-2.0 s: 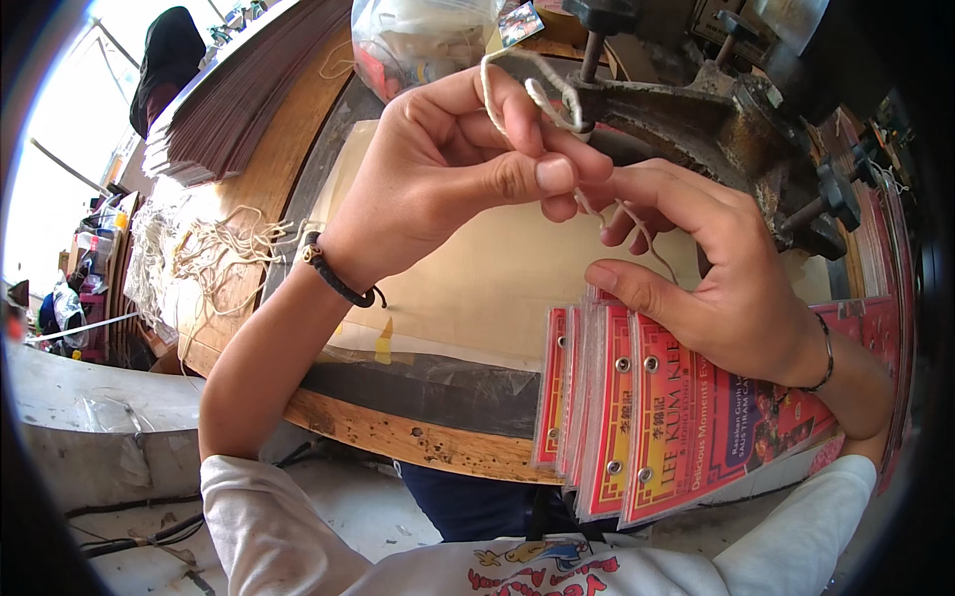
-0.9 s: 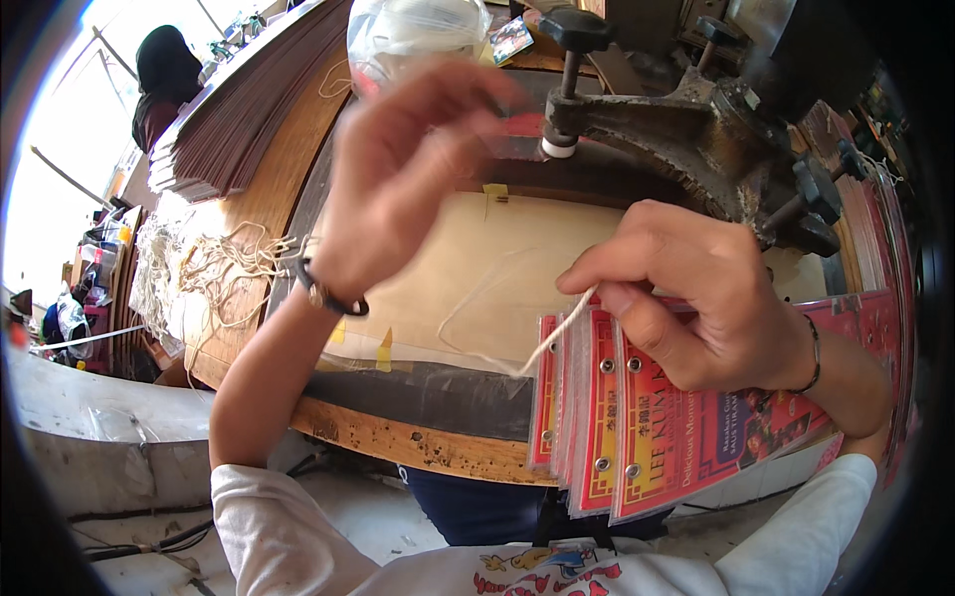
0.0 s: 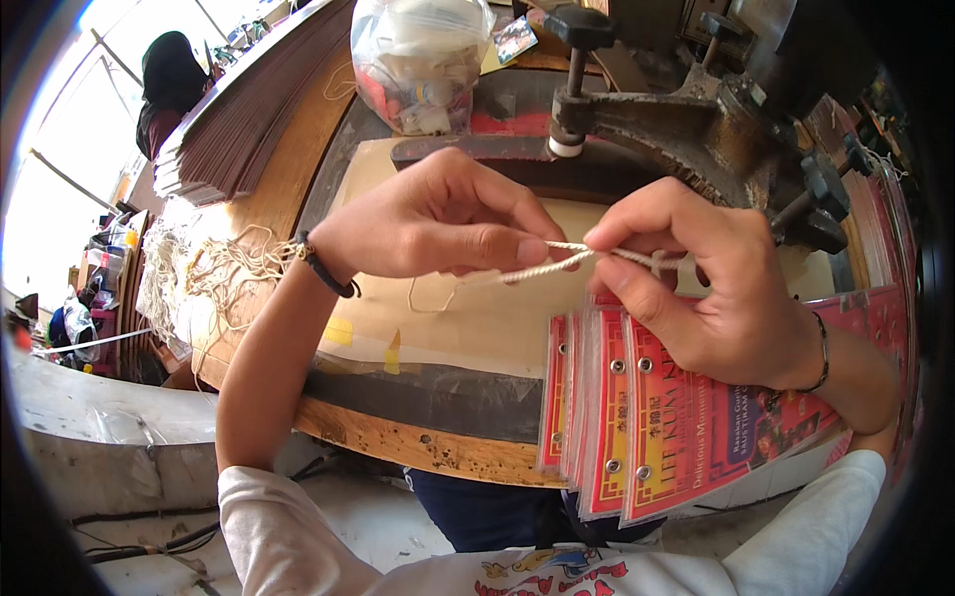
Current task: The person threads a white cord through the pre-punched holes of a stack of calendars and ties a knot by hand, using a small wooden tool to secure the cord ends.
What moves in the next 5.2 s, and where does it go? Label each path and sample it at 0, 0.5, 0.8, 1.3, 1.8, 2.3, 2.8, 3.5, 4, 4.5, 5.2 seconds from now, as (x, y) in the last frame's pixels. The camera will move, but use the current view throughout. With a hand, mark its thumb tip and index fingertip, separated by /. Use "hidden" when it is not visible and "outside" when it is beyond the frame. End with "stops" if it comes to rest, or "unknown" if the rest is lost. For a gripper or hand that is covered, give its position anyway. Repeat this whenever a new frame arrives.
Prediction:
white cord: (515, 276) (469, 327) (470, 337) (480, 339) (451, 319) (459, 336) (462, 334) (466, 339) (462, 345) (461, 345) (574, 229)
left hand: (539, 263)/(557, 256) (553, 290)/(554, 272) (551, 284)/(560, 280) (563, 289)/(558, 285) (541, 293)/(532, 286) (573, 297)/(567, 284) (564, 302)/(559, 300) (570, 303)/(564, 297) (563, 295)/(557, 296) (556, 300)/(537, 281) (547, 228)/(521, 232)
right hand: (615, 265)/(600, 242) (606, 283)/(595, 264) (605, 280)/(599, 250) (608, 280)/(603, 250) (625, 276)/(614, 263) (622, 272)/(610, 256) (625, 271)/(610, 247) (626, 278)/(612, 265) (616, 280)/(604, 253) (603, 285)/(617, 267) (604, 268)/(618, 254)

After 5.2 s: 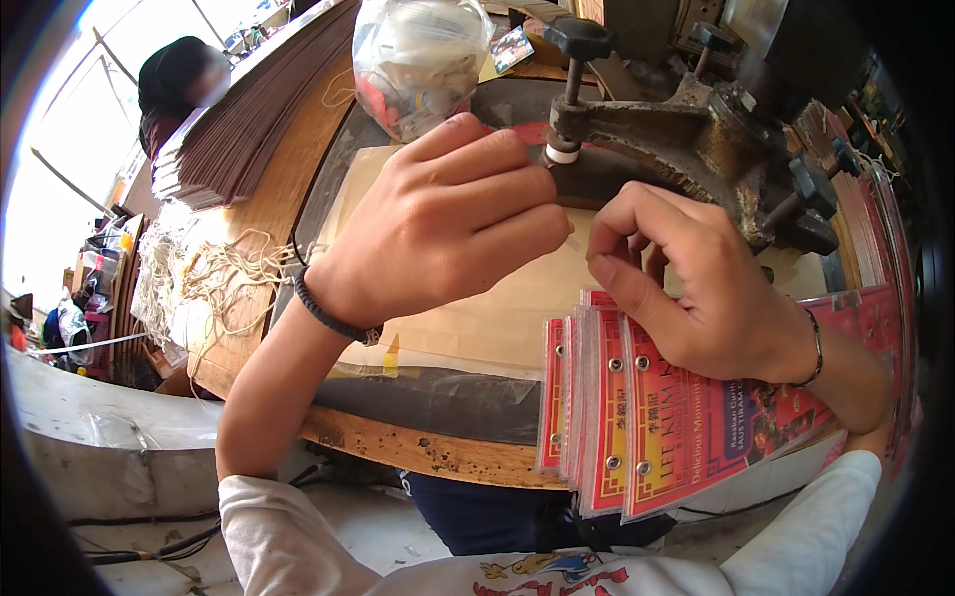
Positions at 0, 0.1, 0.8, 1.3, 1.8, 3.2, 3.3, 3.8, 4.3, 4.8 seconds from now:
white cord: (571, 232) (572, 234) (593, 266) (422, 358) (438, 354) (445, 359) (447, 359) (438, 359) stops
left hand: (545, 232)/(521, 236) (549, 231)/(520, 237) (542, 265)/(522, 260) (560, 258)/(563, 247) (558, 283)/(559, 268) (543, 341)/(539, 324) (546, 335)/(547, 319) (553, 311)/(555, 301) (552, 308)/(538, 289) (567, 266)/(558, 261)
right hand: (602, 271)/(615, 257) (599, 273)/(611, 247) (586, 286)/(610, 264) (602, 268)/(612, 258) (599, 275)/(614, 268) (600, 320)/(613, 304) (597, 317)/(610, 298) (603, 307)/(600, 274) (604, 297)/(614, 276) (605, 258)/(614, 253)

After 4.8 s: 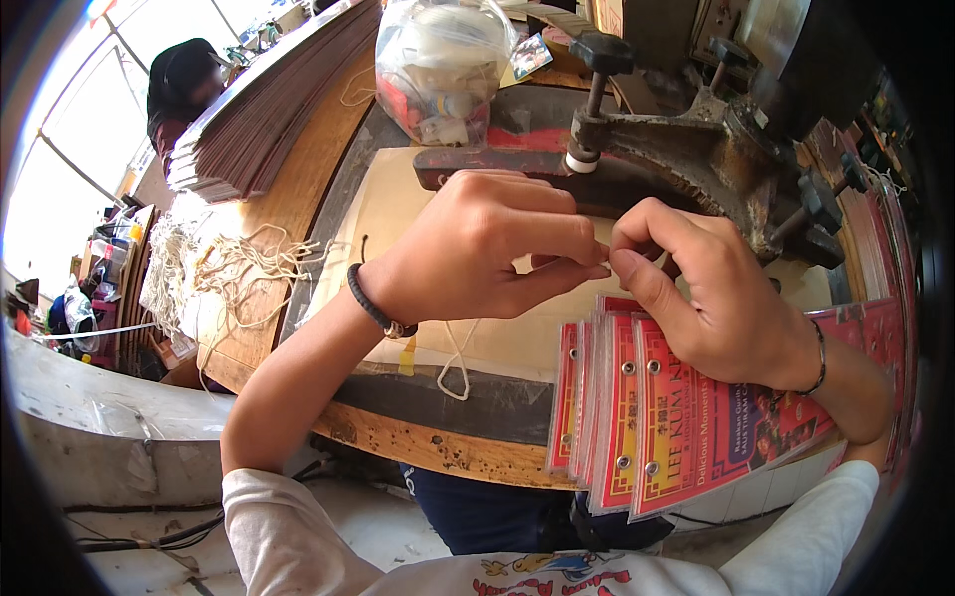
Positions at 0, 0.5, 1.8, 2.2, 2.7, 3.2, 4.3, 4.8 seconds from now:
white cord: (457, 358) (478, 344) stops
left hand: (584, 270)/(575, 265) (566, 255)/(574, 249) (587, 246)/(583, 242) (583, 244)/(570, 229) (587, 258)/(577, 246) (586, 260)/(582, 249) (583, 257)/(574, 250) (587, 265)/(570, 254)
right hand: (621, 264)/(629, 259) (624, 248)/(626, 255) (630, 219)/(628, 225) (623, 252)/(625, 225) (615, 259)/(627, 246) stops

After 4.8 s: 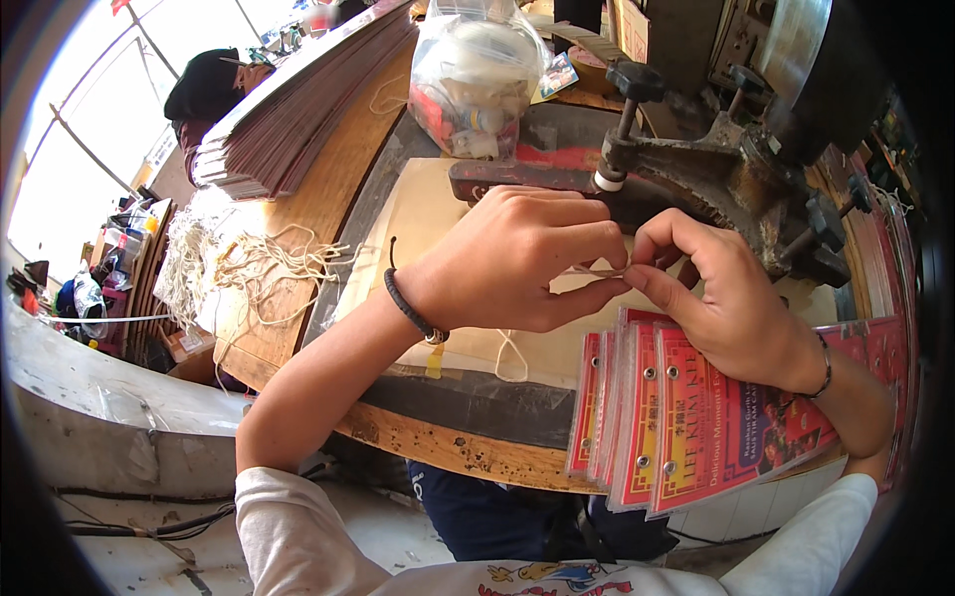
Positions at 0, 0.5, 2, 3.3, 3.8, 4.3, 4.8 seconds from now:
white cord: (507, 346) (508, 346) (508, 344) (513, 369) (546, 325) (549, 317) (544, 313)
left hand: (611, 279)/(598, 267) (607, 273)/(603, 261) (603, 275)/(595, 269) (609, 319)/(596, 311) (594, 260)/(620, 247) (610, 242)/(616, 230) (619, 269)/(616, 256)
right hand: (636, 277)/(643, 264) (635, 278)/(643, 262) (632, 286)/(642, 266) (644, 301)/(642, 280) (649, 266)/(656, 262) (648, 277)/(655, 238) (650, 270)/(653, 259)

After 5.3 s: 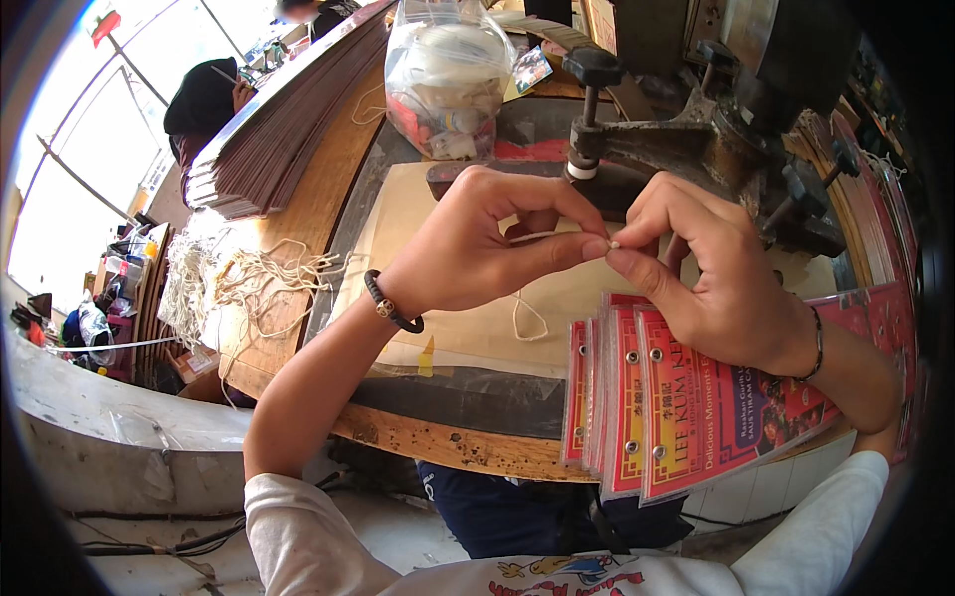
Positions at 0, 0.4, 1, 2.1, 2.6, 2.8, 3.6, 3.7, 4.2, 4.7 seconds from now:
white cord: (519, 305) (529, 304) (533, 315) (546, 333) (556, 330) (553, 331) (561, 341) (565, 340) (585, 290) (590, 387)
left hand: (586, 253)/(581, 245) (591, 250)/(589, 244) (591, 266)/(595, 260) (600, 296)/(610, 264) (593, 316)/(605, 283) (595, 298)/(602, 273) (586, 280)/(585, 266) (588, 281)/(587, 268) (570, 226)/(564, 229) (589, 249)/(614, 236)
right hand: (621, 260)/(635, 248) (618, 277)/(643, 274) (627, 270)/(644, 278) (638, 282)/(618, 269) (629, 299)/(625, 281) (626, 294)/(621, 269) (623, 281)/(628, 246) (629, 291)/(633, 258) (662, 242)/(665, 215) (670, 296)/(642, 278)

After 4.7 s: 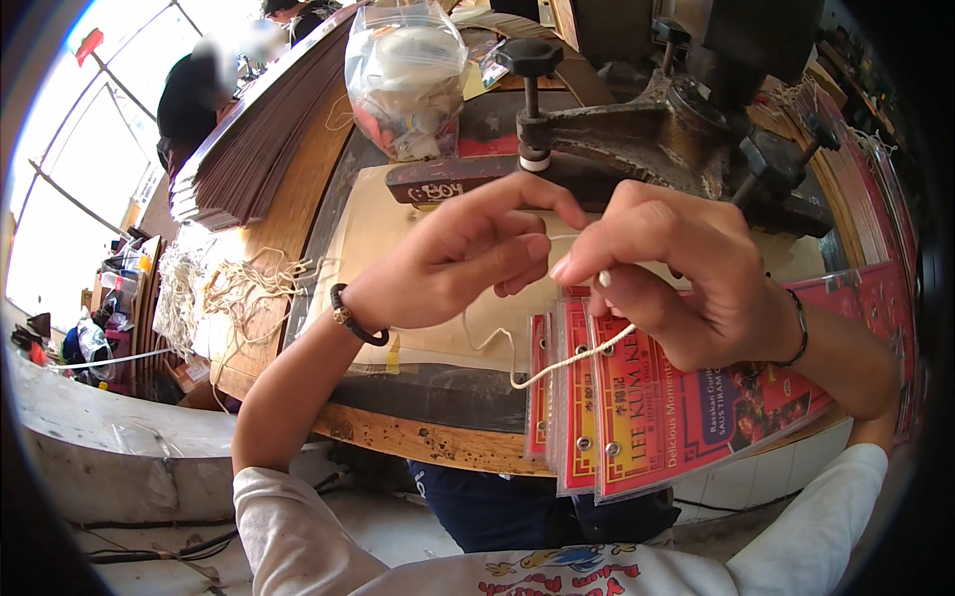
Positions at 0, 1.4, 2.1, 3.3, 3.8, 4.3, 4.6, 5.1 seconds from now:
white cord: (522, 383) (500, 396) (450, 336) (506, 391) (486, 362) (487, 363) (541, 382) (499, 320)
stack of red laminated calendars: (689, 395) (704, 398) (683, 379) (673, 407) (684, 404) (673, 407) (683, 407) (673, 399)
left hand: (537, 242)/(566, 227) (566, 287)/(581, 268) (524, 300)/(512, 311) (507, 327)/(519, 277) (512, 337)/(538, 290) (520, 357)/(554, 310) (522, 368)/(561, 313) (539, 330)/(546, 287)
right hand: (608, 287)/(576, 270) (568, 265)/(541, 234) (489, 235)/(474, 208) (535, 368)/(506, 360) (535, 289)/(518, 261) (528, 324)/(508, 277) (563, 319)/(548, 284) (517, 277)/(519, 229)

